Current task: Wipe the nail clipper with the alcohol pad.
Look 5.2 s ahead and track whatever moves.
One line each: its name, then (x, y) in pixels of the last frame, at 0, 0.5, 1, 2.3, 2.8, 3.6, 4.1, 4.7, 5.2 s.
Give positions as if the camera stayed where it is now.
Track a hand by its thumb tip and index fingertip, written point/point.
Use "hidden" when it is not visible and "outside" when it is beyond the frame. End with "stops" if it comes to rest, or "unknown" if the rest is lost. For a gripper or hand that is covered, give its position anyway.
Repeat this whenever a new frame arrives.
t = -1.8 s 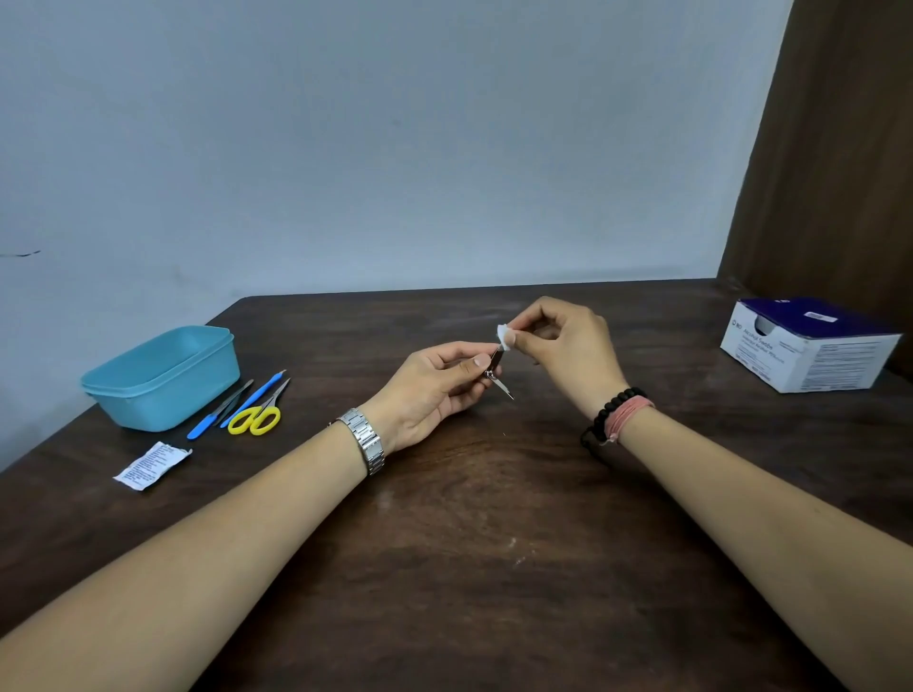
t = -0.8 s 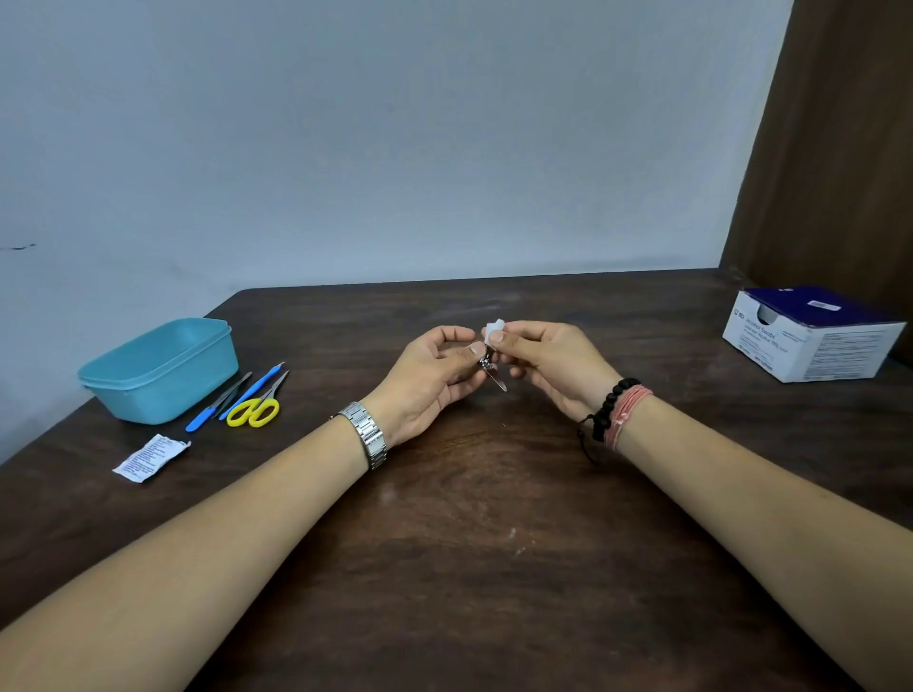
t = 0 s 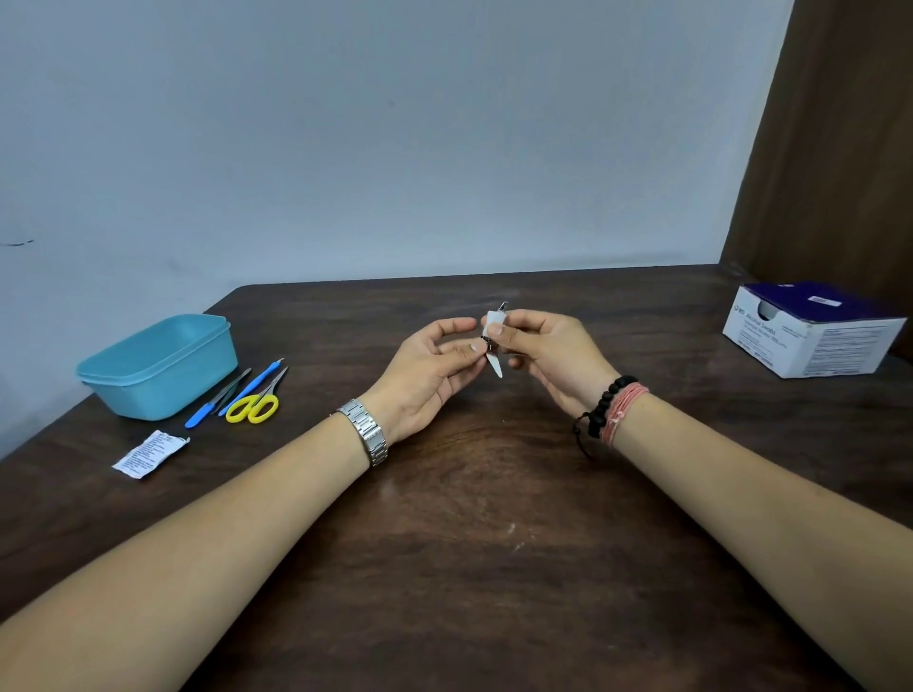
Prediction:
metal nail clipper: (491, 345) (492, 342) (492, 343) (490, 343) (491, 338) (491, 341) (491, 336) (483, 319) (482, 328)
white alcohol pad: (495, 320) (499, 309) (492, 318) (494, 317) (505, 301) (490, 318) (492, 312) (499, 301) (491, 314)
right hand: (488, 328)/(486, 322) (493, 318)/(489, 312) (489, 327)/(481, 320) (491, 323)/(484, 316) (500, 306)/(494, 298) (487, 325)/(480, 318) (488, 320)/(480, 315) (505, 306)/(505, 297) (495, 315)/(497, 316)

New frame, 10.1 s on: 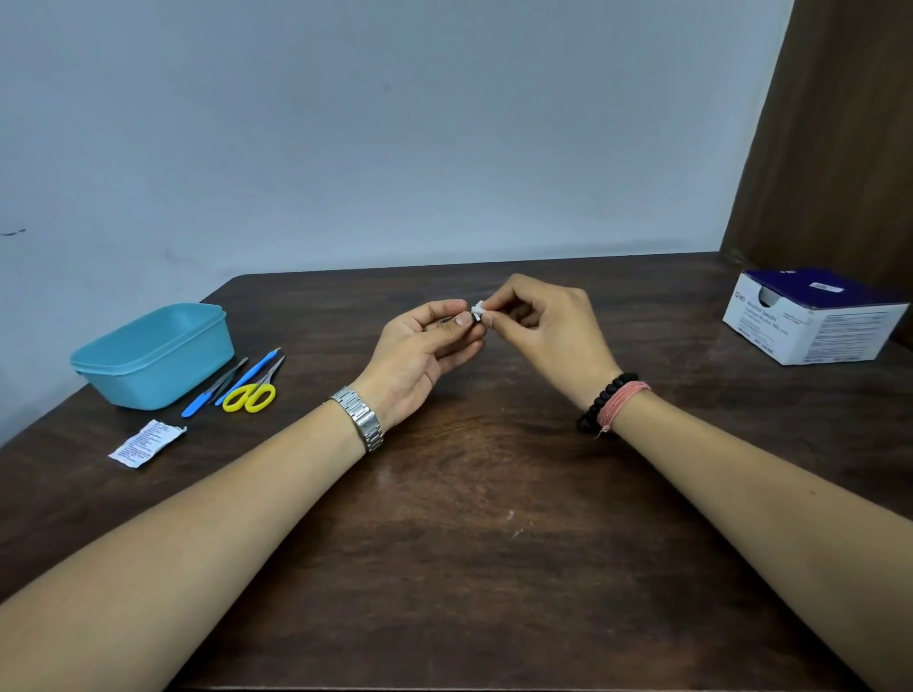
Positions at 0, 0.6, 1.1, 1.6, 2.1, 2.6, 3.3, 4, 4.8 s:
metal nail clipper: (474, 317) (478, 315) (478, 315) (481, 319) (480, 314) (485, 307) (457, 302) (486, 309) (498, 327)
white alcohol pad: (479, 308) (494, 306) (496, 306) (499, 308) (495, 308) (492, 319) (489, 335) (488, 317) (495, 313)
left hand: (468, 322)/(468, 309) (468, 323)/(470, 310) (470, 324)/(470, 310) (470, 326)/(470, 312) (470, 322)/(470, 309) (482, 324)/(481, 304) (463, 308)/(470, 310) (487, 327)/(473, 312) (494, 335)/(475, 322)
right hand: (487, 314)/(488, 313) (499, 310)/(502, 310) (500, 309)/(505, 310) (505, 311)/(507, 311) (502, 313)/(502, 309) (491, 321)/(489, 320) (487, 322)/(486, 326) (495, 318)/(493, 309) (491, 312)/(494, 315)

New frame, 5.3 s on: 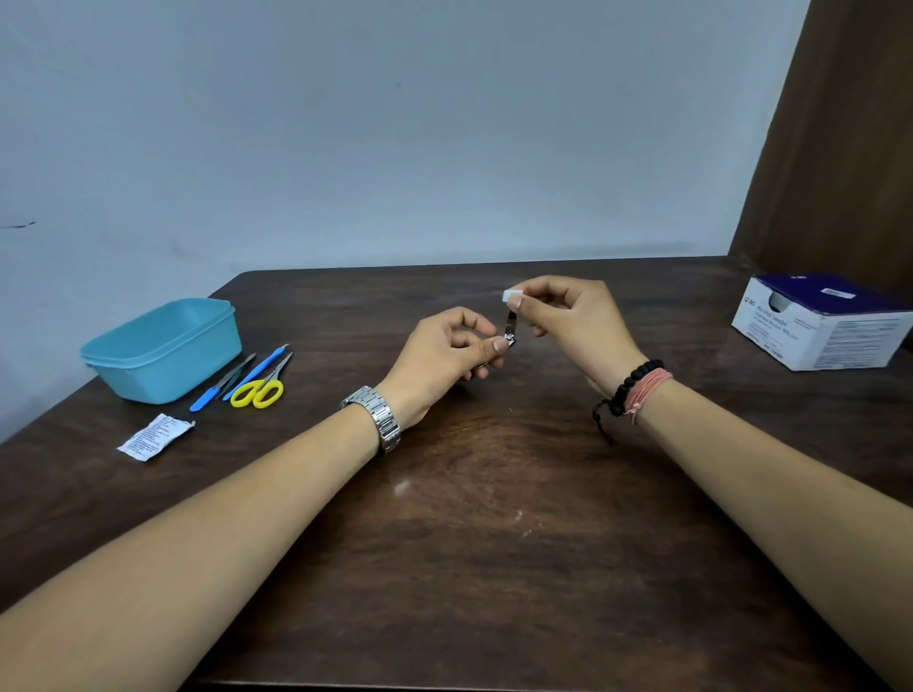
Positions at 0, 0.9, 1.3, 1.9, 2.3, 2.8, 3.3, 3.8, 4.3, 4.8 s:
metal nail clipper: (509, 334) (486, 314) (471, 302) (473, 304) (463, 316) (475, 329) (482, 322) (477, 321) (475, 315) (476, 311)
white alcohol pad: (511, 297) (505, 284) (486, 305) (492, 329) (525, 392) (518, 356) (502, 332) (498, 346) (494, 332) (496, 327)
left hand: (504, 341)/(493, 334) (480, 314)/(498, 306) (466, 294)/(471, 285) (472, 304)/(478, 289) (466, 315)/(467, 305) (474, 330)/(482, 310) (486, 332)/(491, 315) (489, 326)/(479, 326) (486, 320)/(479, 321) (485, 321)/(479, 314)
right hand: (511, 296)/(508, 297) (508, 289)/(505, 285) (487, 309)/(484, 307) (502, 308)/(494, 301) (491, 364)/(496, 363) (509, 350)/(510, 346) (505, 324)/(498, 330) (492, 338)/(494, 335) (489, 337)/(494, 332) (494, 332)/(497, 329)

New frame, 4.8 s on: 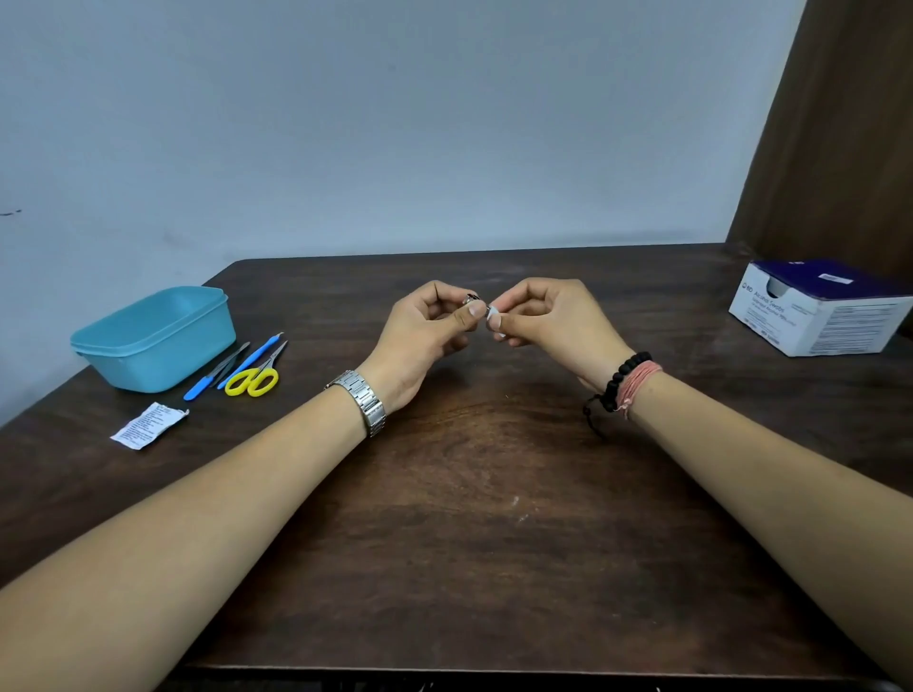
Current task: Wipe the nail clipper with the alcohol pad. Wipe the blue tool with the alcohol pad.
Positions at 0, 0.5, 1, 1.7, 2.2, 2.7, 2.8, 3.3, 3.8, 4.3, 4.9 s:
metal nail clipper: (472, 298) (468, 290) (486, 313) (483, 310) (468, 294) (486, 302) (488, 306) (487, 311) (462, 305) (217, 254) hidden
white alcohol pad: (492, 314) (503, 303) (491, 294) (487, 306) (491, 305) (494, 293) (493, 292) (492, 302) (499, 306) (461, 333) (454, 353)
left hand: (481, 308)/(475, 301) (470, 292)/(473, 282) (486, 308)/(492, 289) (484, 305)/(485, 291) (475, 299)/(476, 296) (492, 321)/(483, 300) (496, 324)/(485, 307) (494, 328)/(489, 312) (466, 321)/(459, 307) (224, 267)/(210, 261) (166, 319)/(171, 323)
right hand: (491, 319)/(494, 316) (503, 305)/(507, 298) (493, 299)/(497, 295) (486, 308)/(487, 305) (495, 302)/(498, 301) (498, 295)/(501, 294) (497, 290)/(502, 292) (492, 308)/(498, 307) (504, 307)/(500, 301) (461, 335)/(462, 336) (454, 350)/(453, 351)

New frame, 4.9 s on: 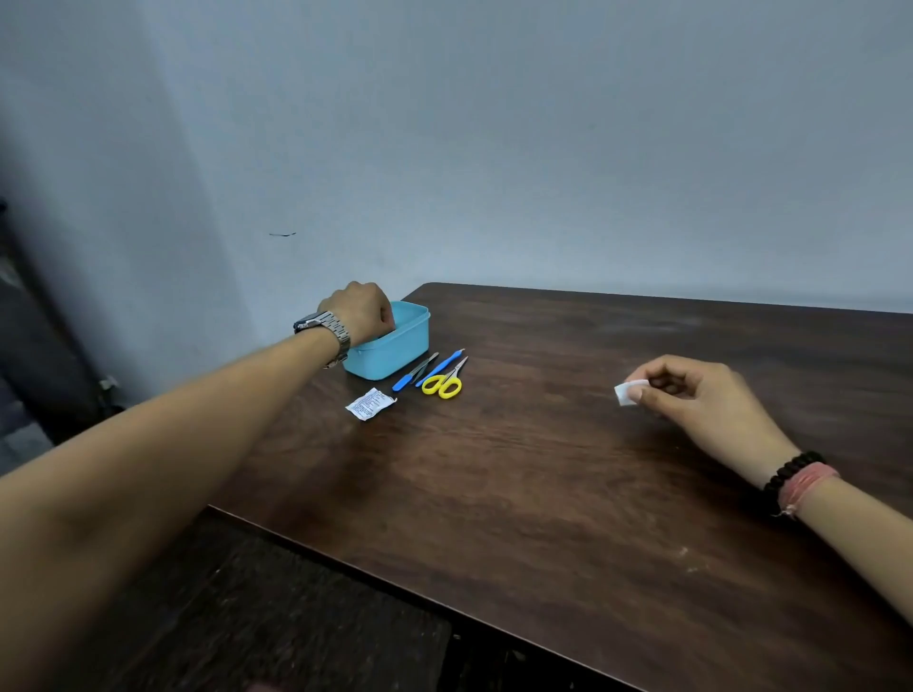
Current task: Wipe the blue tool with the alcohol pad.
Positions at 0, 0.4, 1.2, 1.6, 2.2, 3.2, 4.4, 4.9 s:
white alcohol pad: (629, 392) (630, 390) (642, 378) (668, 351) (646, 350) (652, 343) (654, 340) (657, 335)
blue tool with metal tip: (442, 365) (442, 365) (507, 330) (637, 379) (636, 370) (635, 366) stops
left hand: (389, 324)/(391, 327) (438, 319)/(435, 319) (506, 325)/(512, 317) (633, 377)/(646, 359) (632, 368)/(631, 349) (628, 366)/(620, 347) stops
right hand: (628, 389)/(627, 390) (629, 387)/(627, 387) (653, 372)/(644, 370) (685, 354)/(672, 345) (682, 383)/(642, 345) (683, 393)/(641, 334) (686, 392)/(642, 330) (690, 379)/(652, 319)

